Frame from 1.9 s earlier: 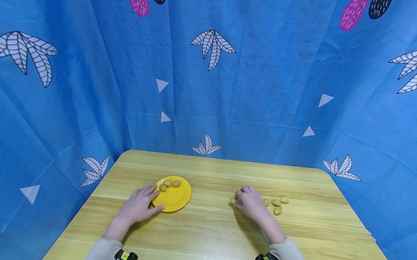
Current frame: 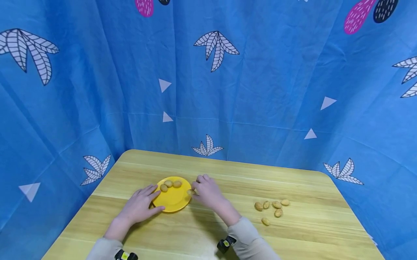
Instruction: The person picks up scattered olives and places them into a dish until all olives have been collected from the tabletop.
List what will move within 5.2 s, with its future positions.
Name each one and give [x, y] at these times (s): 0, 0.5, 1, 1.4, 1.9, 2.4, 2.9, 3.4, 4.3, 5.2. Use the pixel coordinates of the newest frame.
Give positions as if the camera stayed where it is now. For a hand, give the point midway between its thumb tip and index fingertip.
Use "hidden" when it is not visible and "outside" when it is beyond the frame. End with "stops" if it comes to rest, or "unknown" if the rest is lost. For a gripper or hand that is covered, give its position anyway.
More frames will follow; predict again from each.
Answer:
yellowish-tan olive: [191, 192] [186, 191] [183, 190] stops
right hand: [193, 192] [189, 191] [186, 189] [185, 189] [184, 188] [184, 187] [187, 188] [196, 189] [231, 191] [262, 203]

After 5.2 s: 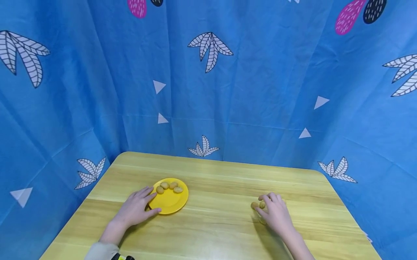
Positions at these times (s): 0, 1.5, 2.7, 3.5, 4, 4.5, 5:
yellowish-tan olive: [263, 221] [261, 220] [238, 212] [219, 208] [207, 206] [199, 203] [192, 201]
right hand: [258, 203] [263, 220] [240, 212] [221, 207] [209, 205] [201, 203] [195, 200]

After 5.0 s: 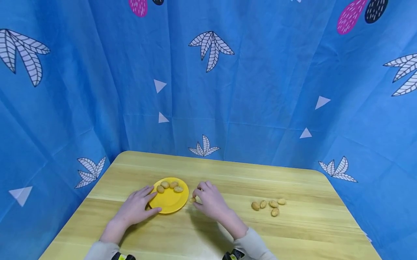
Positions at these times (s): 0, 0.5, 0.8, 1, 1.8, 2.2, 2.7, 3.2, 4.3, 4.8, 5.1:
yellowish-tan olive: [193, 200] [186, 199] [180, 199] [179, 198] [170, 194] [169, 191] stops
right hand: [195, 200] [188, 198] [184, 198] [181, 198] [174, 194] [173, 191] [173, 190] [173, 189] [181, 185] [197, 189] [210, 187]

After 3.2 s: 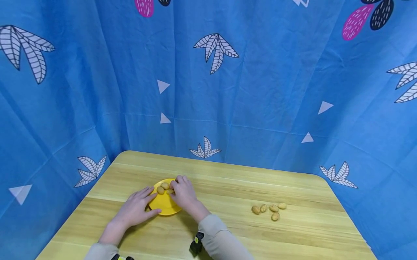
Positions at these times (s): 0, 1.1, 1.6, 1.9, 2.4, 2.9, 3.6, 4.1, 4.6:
right hand: [173, 190] [181, 186] [197, 190] [211, 189] [234, 188] [252, 193] [258, 202] [259, 209] [258, 210]

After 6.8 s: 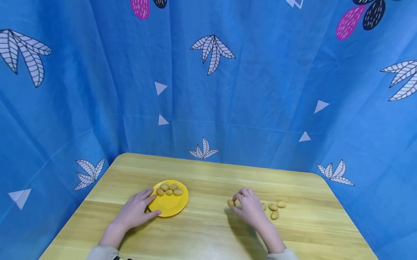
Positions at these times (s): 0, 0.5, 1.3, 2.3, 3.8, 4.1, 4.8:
plump brownish olive: [231, 203] [216, 204] [194, 196] [174, 197] stops
right hand: [234, 204] [219, 205] [197, 196] [177, 196] [178, 192] [188, 191] [222, 192]

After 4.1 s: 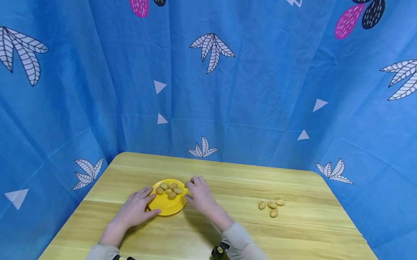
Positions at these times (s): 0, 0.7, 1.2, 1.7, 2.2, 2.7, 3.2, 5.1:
yellowish-tan olive: [262, 205] [262, 205] [262, 205] [262, 205] [262, 205] [262, 205] [261, 206] [215, 199]
right hand: [187, 190] [221, 191] [244, 193] [260, 196] [265, 201] [264, 203] [263, 206] [217, 199]

